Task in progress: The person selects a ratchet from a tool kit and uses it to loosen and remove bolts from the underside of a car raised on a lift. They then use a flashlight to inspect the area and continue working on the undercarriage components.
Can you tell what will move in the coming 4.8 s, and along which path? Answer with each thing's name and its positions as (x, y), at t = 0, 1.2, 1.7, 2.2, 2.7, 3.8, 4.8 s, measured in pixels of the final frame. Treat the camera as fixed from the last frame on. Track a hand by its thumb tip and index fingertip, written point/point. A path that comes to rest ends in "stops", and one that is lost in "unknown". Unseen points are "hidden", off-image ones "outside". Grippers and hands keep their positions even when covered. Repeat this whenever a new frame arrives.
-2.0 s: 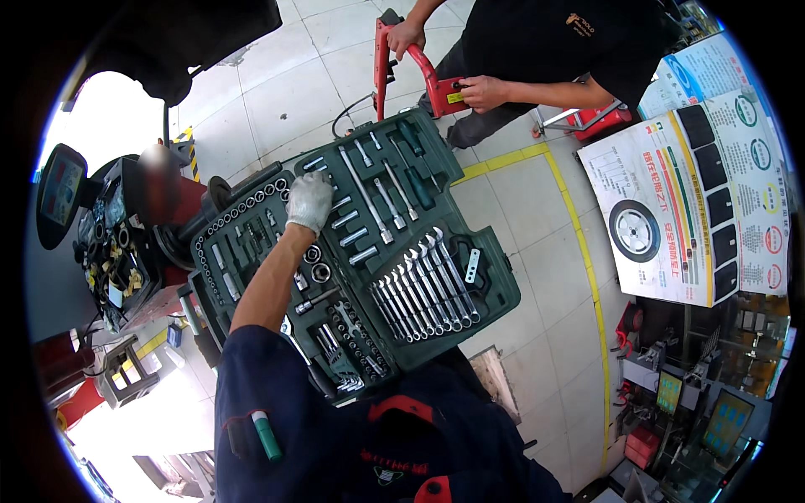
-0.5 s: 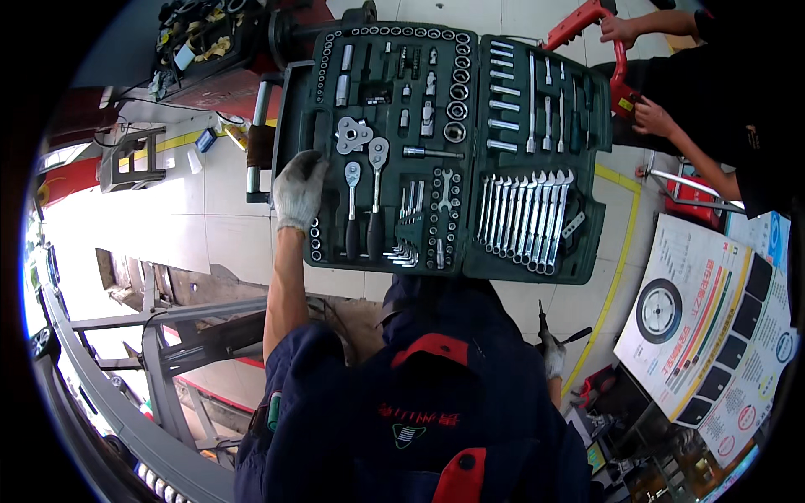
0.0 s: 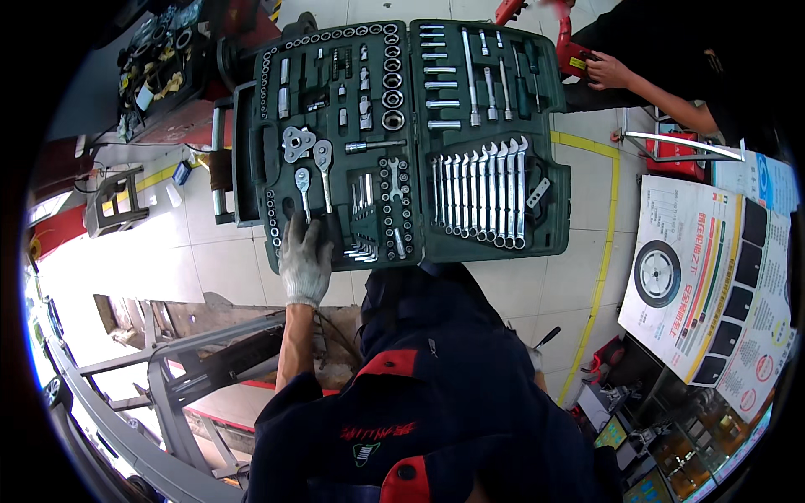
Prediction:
black-handled ratchet with socket driver extension: (533, 350) (526, 328) (541, 308) (537, 311) (532, 315) (498, 354) (630, 319)
left hand: (326, 243)/(314, 218) (399, 241)/(391, 215) unknown
right hand: (512, 347)/(516, 340) (508, 331)/(510, 324) (523, 311)/(521, 298) (522, 271)/(524, 257) (522, 311)/(521, 310) (488, 349)/(489, 349) (625, 324)/(628, 308)

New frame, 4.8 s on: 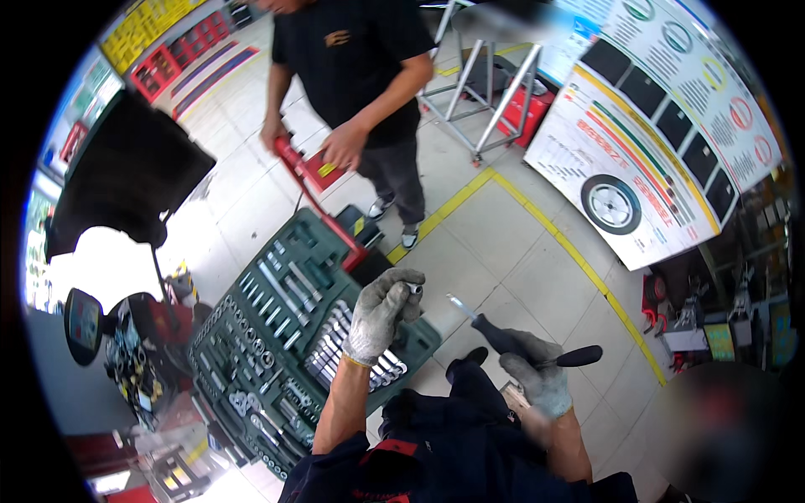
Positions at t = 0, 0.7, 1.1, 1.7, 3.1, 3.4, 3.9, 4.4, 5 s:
black-handled ratchet with socket driver extension: (513, 346) (650, 288) (685, 331) (696, 430) hidden hidden hidden hidden hidden
small chrome socket: (414, 289) (641, 243) (702, 315) (716, 425) hidden hidden hidden hidden hidden
left hand: (403, 288)/(417, 280) (648, 239)/(637, 245) (710, 313)/(702, 318) (718, 426)/(713, 428) unknown
right hand: (506, 358)/(505, 338) (647, 295)/(655, 288) (687, 336)/(681, 323) (699, 430)/(697, 423) unknown

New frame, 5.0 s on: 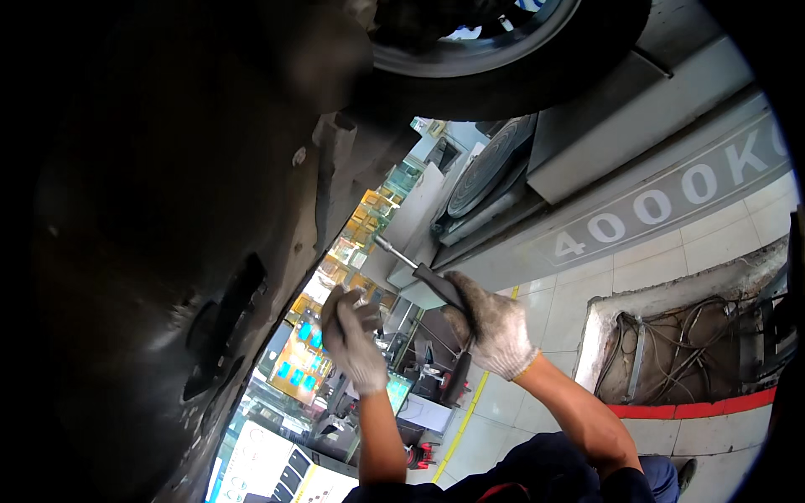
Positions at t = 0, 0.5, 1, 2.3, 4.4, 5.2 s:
black-handled ratchet with socket driver extension: (445, 292) (374, 278) (371, 278) (362, 276) (355, 293) (389, 294)
small chrome socket: (381, 241) (320, 243) (309, 241) (308, 242) (290, 255) (331, 250)
left hand: (336, 296)/(343, 279) (318, 254)/(323, 230) (308, 249)/(313, 226) (310, 241)/(322, 231) (299, 248)/(304, 242) (331, 259)/(342, 247)
right hand: (449, 310)/(458, 275) (380, 296)/(381, 266) (374, 292)/(375, 262) (364, 290)/(375, 272) (365, 293)/(353, 319) (398, 289)/(387, 314)

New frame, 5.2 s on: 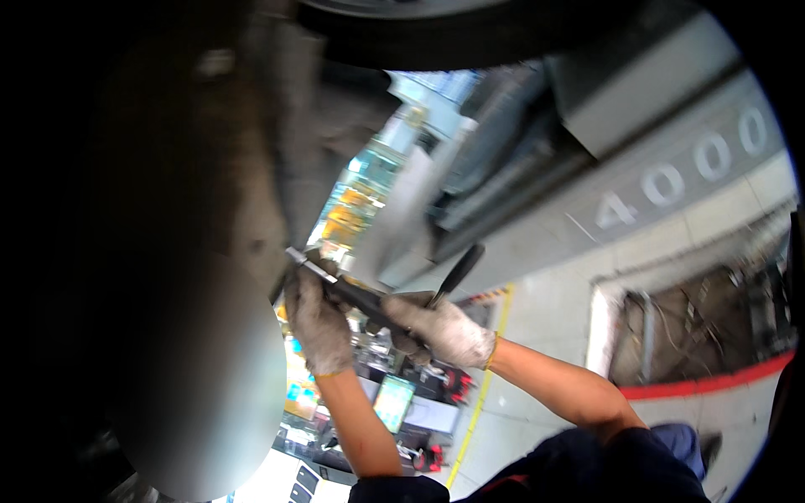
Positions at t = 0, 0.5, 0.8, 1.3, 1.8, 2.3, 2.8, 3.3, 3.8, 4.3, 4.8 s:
black-handled ratchet with socket driver extension: (377, 304) (645, 363) (611, 484) outside (657, 459) (625, 433) (607, 381) (629, 351) (610, 373) (481, 393) (378, 299)
small chrome socket: (296, 254) (578, 318) (565, 434) (568, 437) (572, 440) (552, 388) (546, 310) (573, 271) (537, 310) (364, 313) (306, 256)
green and silver pen flashlight: hidden hidden hidden hidden hidden (581, 462) (582, 415) (423, 406) (209, 387) (199, 392) (199, 367)
left hand: (298, 266)/(311, 250) outside/(527, 489) outside outside outside/(632, 482) (561, 458)/(566, 439) (591, 422)/(576, 398) (407, 418)/(440, 382) (208, 416)/(252, 370) (190, 400)/(191, 386) (177, 376)/(221, 360)
right hand: (388, 296)/(378, 331) (640, 364)/(641, 372) (604, 481)/(601, 484) outside (660, 478)/(636, 482) (621, 455)/(611, 443) (603, 413)/(597, 405) (625, 378)/(620, 359) (606, 385)/(600, 372) (484, 383)/(484, 365) (393, 306)/(407, 291)

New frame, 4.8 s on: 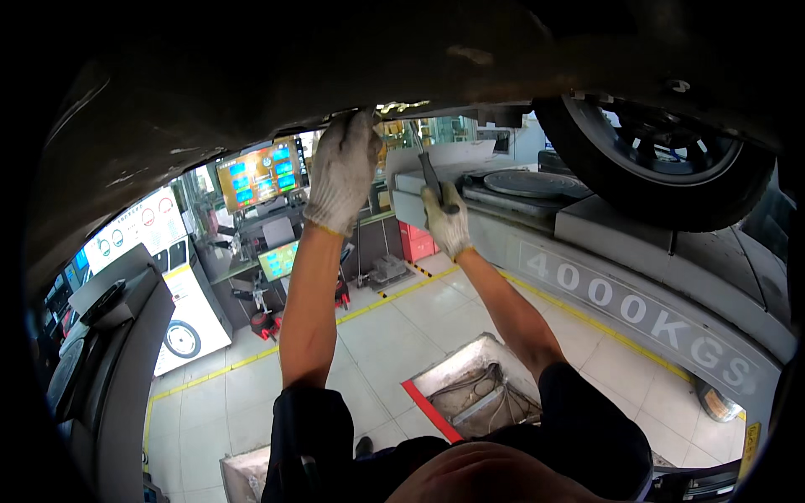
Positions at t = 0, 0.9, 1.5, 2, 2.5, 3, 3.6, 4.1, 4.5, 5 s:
black-handled ratchet with socket driver extension: (433, 180) (419, 165) (423, 169) (425, 161) (417, 158) (494, 173) (516, 172) stops
green and silver pen flashlight: (372, 119) (364, 122) (399, 122) (374, 122) (367, 117) (357, 113) (364, 116) (358, 115) (387, 105) (368, 113)
left hand: (364, 111)/(378, 127) (353, 113)/(368, 126) (397, 128)/(404, 127) (363, 133)/(372, 140) (357, 116)/(370, 137) (348, 117)/(358, 133) (358, 114)/(369, 134) (353, 114)/(364, 141) (359, 112)/(370, 133) (358, 111)/(368, 132)
right hand: (423, 191)/(429, 194) (405, 174)/(413, 173) (414, 171)/(417, 167) (411, 169)/(417, 168) (407, 177)/(409, 178) (509, 173)/(513, 170) (442, 140)/(446, 145) (402, 105)/(395, 106) (397, 106)/(394, 111) (407, 101)/(404, 106)

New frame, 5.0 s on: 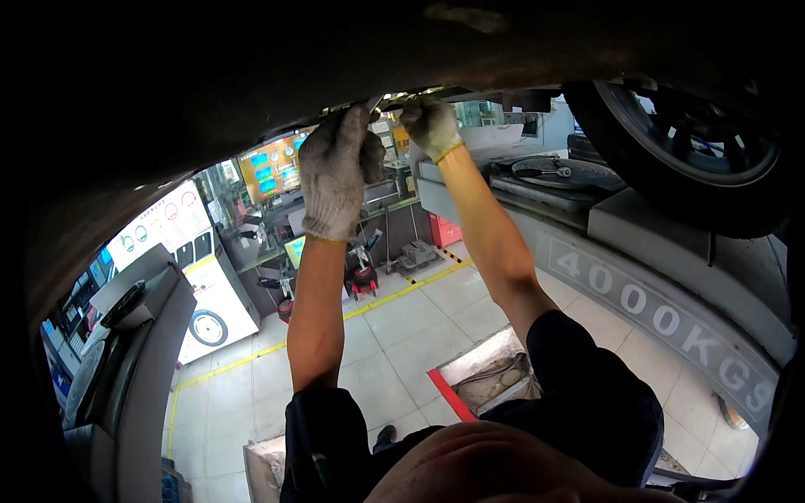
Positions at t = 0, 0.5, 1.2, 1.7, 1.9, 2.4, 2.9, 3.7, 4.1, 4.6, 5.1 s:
left hand: (358, 105)/(373, 126) (360, 99)/(378, 141) (353, 103)/(371, 139) (353, 104)/(374, 133) (357, 103)/(375, 127) (363, 101)/(379, 124) (358, 103)/(376, 128) (355, 100)/(376, 134) (356, 101)/(374, 129) (358, 105)/(374, 122) (360, 103)/(375, 120)

